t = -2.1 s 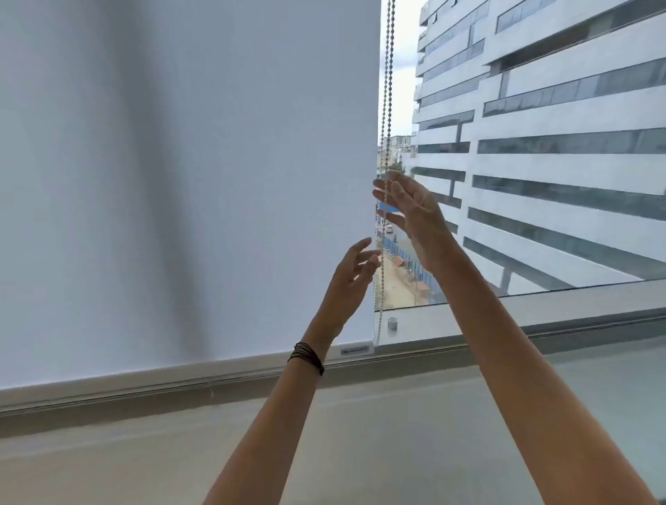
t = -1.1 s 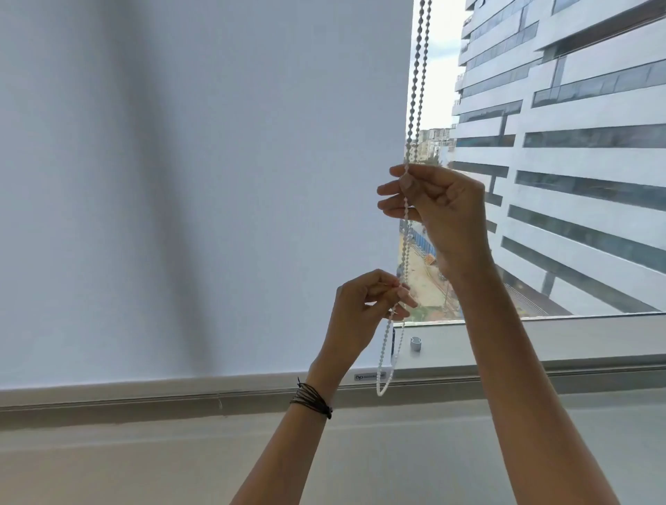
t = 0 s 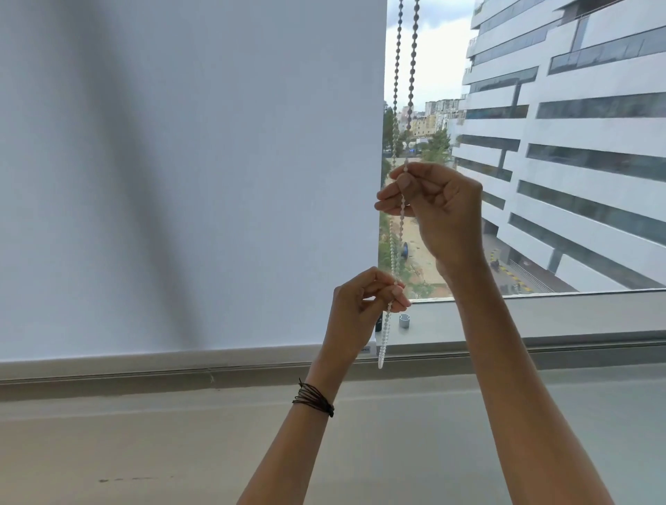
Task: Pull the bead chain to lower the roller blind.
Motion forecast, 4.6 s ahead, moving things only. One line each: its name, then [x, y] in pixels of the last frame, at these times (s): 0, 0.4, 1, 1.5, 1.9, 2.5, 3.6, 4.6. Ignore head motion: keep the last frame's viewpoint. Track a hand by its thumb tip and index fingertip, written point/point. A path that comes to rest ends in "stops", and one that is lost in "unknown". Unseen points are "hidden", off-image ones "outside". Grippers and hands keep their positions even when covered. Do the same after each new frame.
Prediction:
white bead chain: [402, 187] [404, 191] [397, 194] [401, 203] [393, 209] [384, 197] [396, 181] [375, 208]
white roller blind: [191, 182] [200, 185] [197, 185] [201, 185] [206, 183] [207, 178] [200, 148] [210, 165]
left hand: [394, 286]/[397, 291] [397, 306]/[398, 310] [387, 325]/[385, 330] [389, 348]/[392, 353] [387, 365]/[389, 370] [375, 329]/[387, 343] [386, 153]/[409, 152] [367, 247]/[385, 260]
right hand: [399, 176]/[392, 168] [400, 208]/[392, 202] [390, 242]/[384, 238] [392, 271]/[389, 272] [386, 300]/[380, 301] [378, 309]/[372, 310] [394, 313]/[381, 320] [370, 366]/[362, 376]

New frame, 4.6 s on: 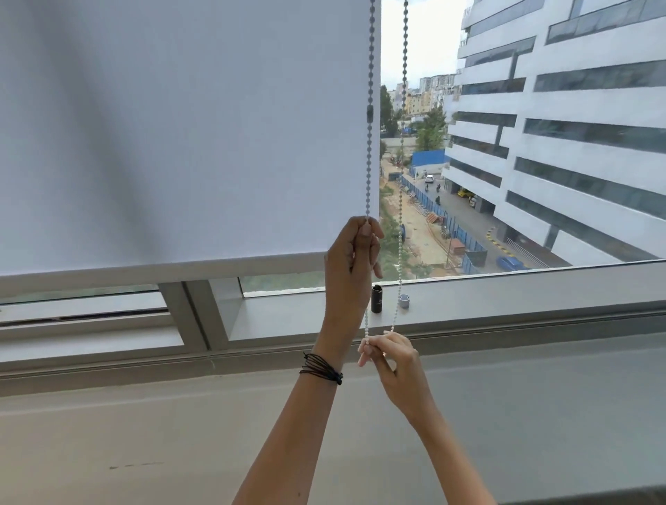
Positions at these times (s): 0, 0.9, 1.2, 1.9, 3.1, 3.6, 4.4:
white bead chain: [368, 182] [362, 169] [360, 169] [393, 185] [386, 175] [368, 182] [366, 183]
white roller blind: [189, 142] [165, 122] [156, 119] [161, 128] [171, 95] [172, 95] [173, 77]
left hand: [361, 223]/[380, 236] [355, 247]/[371, 261] [354, 249]/[372, 264] [383, 260]/[397, 266] [349, 237]/[361, 219] [361, 156]/[375, 162] [361, 242]/[375, 249]
right hand: [369, 345]/[361, 355] [371, 166]/[354, 150] [352, 93]/[327, 106] [397, 106]/[377, 133] [382, 259]/[374, 281] [368, 266]/[359, 290] [363, 316]/[361, 336]

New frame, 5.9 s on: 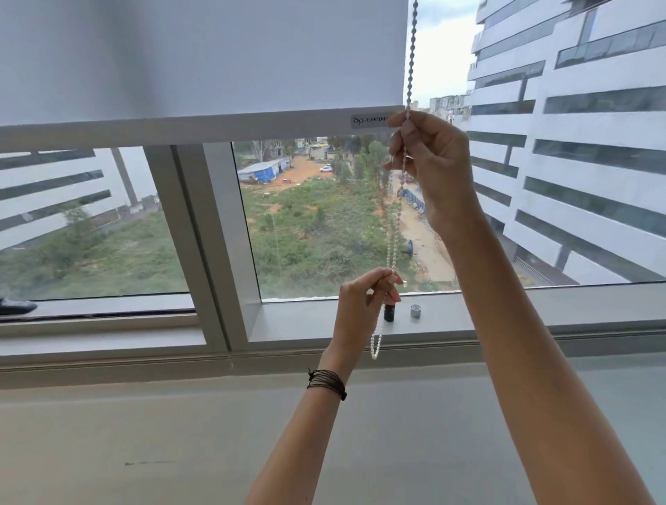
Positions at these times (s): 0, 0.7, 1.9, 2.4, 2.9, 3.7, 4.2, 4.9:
white bead chain: [402, 185] [400, 185] [421, 184] [417, 175] [400, 177] [396, 180] [400, 182] [414, 175]
white roller blind: [202, 71] [207, 72] [205, 34] [217, 29] [217, 27] hidden hidden hidden
left hand: [385, 277]/[395, 282] [376, 305]/[386, 309] [402, 199]/[410, 188] [413, 147]/[422, 154] [394, 168]/[403, 176] [389, 265]/[394, 272] [393, 267]/[398, 273] [397, 270]/[403, 276]
right hand: [402, 128]/[388, 125] [397, 171]/[384, 179] [415, 247]/[403, 254] [412, 248]/[399, 257] [400, 261]/[388, 269] [393, 331]/[390, 345] [409, 246]/[397, 245] [421, 102]/[404, 121]

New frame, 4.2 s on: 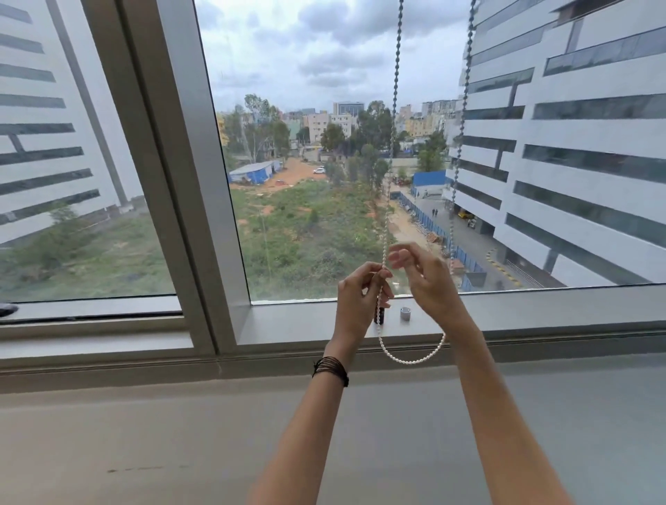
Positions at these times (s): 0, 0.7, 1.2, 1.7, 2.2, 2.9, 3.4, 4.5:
white bead chain: [390, 185] [403, 179] [397, 173] [396, 171] [394, 168] [384, 121] [381, 115] [418, 54]
left hand: [383, 270]/[388, 276] [387, 273]/[393, 279] [380, 297]/[386, 306] [365, 246]/[374, 244] [392, 144]/[402, 147] [376, 146]/[390, 148] [370, 196]/[382, 201] [374, 171]/[391, 174]
right hand: [398, 249]/[387, 248] [410, 106]/[393, 125] [397, 159]/[385, 176] [395, 192]/[387, 208] [393, 195]/[383, 211] [379, 197]/[370, 207] [373, 237]/[364, 244] [395, 73]/[382, 67]

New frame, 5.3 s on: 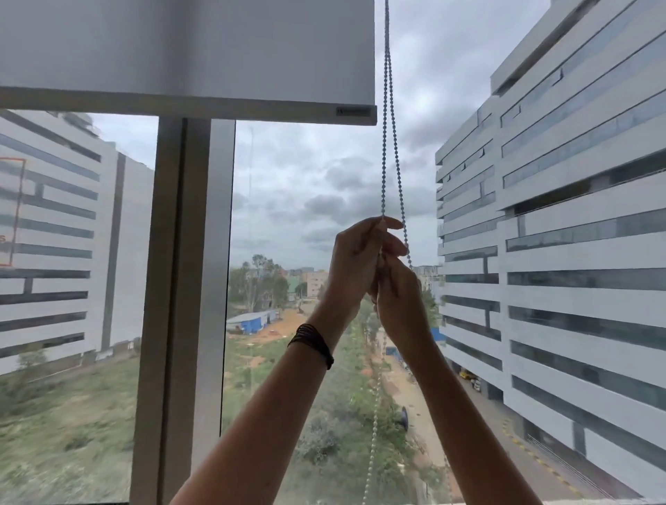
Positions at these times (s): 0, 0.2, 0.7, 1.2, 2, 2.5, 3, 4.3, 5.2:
white bead chain: [382, 250] [384, 257] [379, 280] [372, 306] [380, 320] [376, 311] [359, 319] [354, 274] [356, 284]
white roller blind: [187, 58] [196, 68] [208, 86] hidden hidden hidden hidden [182, 22] hidden
left hand: [380, 224]/[398, 228] [384, 227]/[400, 237] [378, 277]/[392, 283] [371, 328]/[387, 334] [379, 353]/[396, 364] [365, 363]/[379, 373] [344, 436]/[358, 448] [350, 269]/[360, 278] [350, 269]/[362, 272]
right hand: [378, 255]/[373, 283] [382, 259]/[377, 286] [377, 306]/[371, 330] [374, 357]/[367, 378] [381, 231]/[371, 232] [385, 220]/[369, 226] [363, 301]/[352, 312] [349, 336]/[339, 350] [357, 335]/[349, 345]

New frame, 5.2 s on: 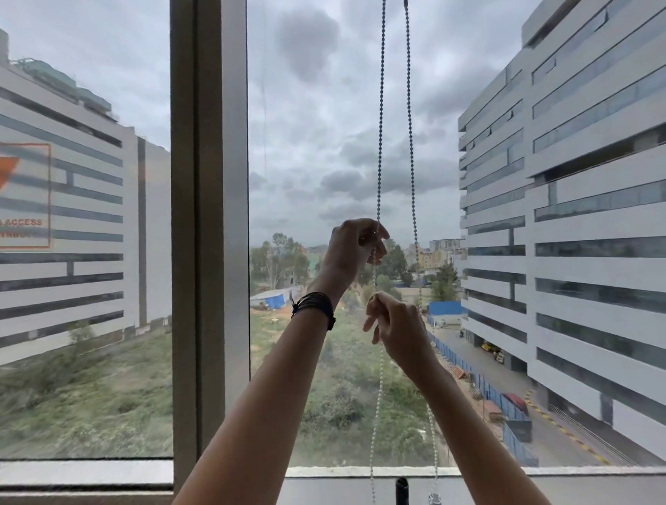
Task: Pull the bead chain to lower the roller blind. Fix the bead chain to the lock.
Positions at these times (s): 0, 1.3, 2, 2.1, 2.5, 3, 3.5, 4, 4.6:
white bead chain: [377, 255] [380, 331] [392, 363] [392, 363] [394, 368] [401, 377] [405, 373] [388, 376] [385, 382]
left hand: [370, 240]/[383, 242] [374, 355]/[389, 355] [390, 390]/[397, 388] [390, 396]/[397, 394] [387, 441]/[394, 443] [393, 473]/[398, 477] [401, 474]/[406, 482] outside outside
right hand: [378, 305]/[371, 316] [391, 434]/[379, 429] [397, 469]/[386, 487] [398, 473]/[387, 491] outside outside outside/[426, 498] outside/[411, 488] outside/[400, 499]

